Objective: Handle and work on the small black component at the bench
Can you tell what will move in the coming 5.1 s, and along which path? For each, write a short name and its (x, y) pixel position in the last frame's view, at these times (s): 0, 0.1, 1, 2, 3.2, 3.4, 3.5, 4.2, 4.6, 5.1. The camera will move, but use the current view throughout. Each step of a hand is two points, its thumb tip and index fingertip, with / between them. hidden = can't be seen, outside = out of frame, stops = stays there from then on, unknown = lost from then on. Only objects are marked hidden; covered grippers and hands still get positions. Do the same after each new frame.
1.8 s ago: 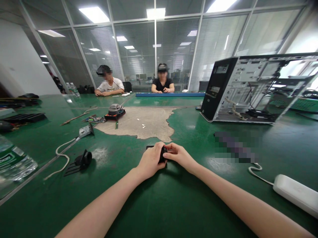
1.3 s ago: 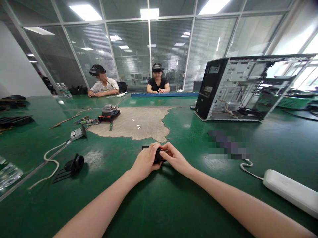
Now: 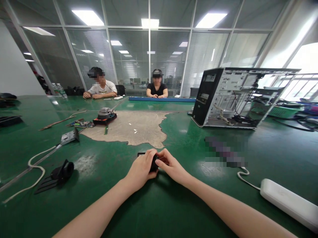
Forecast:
right hand: (156, 161)/(157, 159) (156, 161)/(156, 157) (156, 163)/(157, 160) (156, 167)/(157, 159) (156, 165)/(157, 158) (156, 162)/(156, 157) (155, 165)/(156, 158) (156, 167)/(157, 159) (156, 162)/(156, 157) (156, 161)/(156, 157)

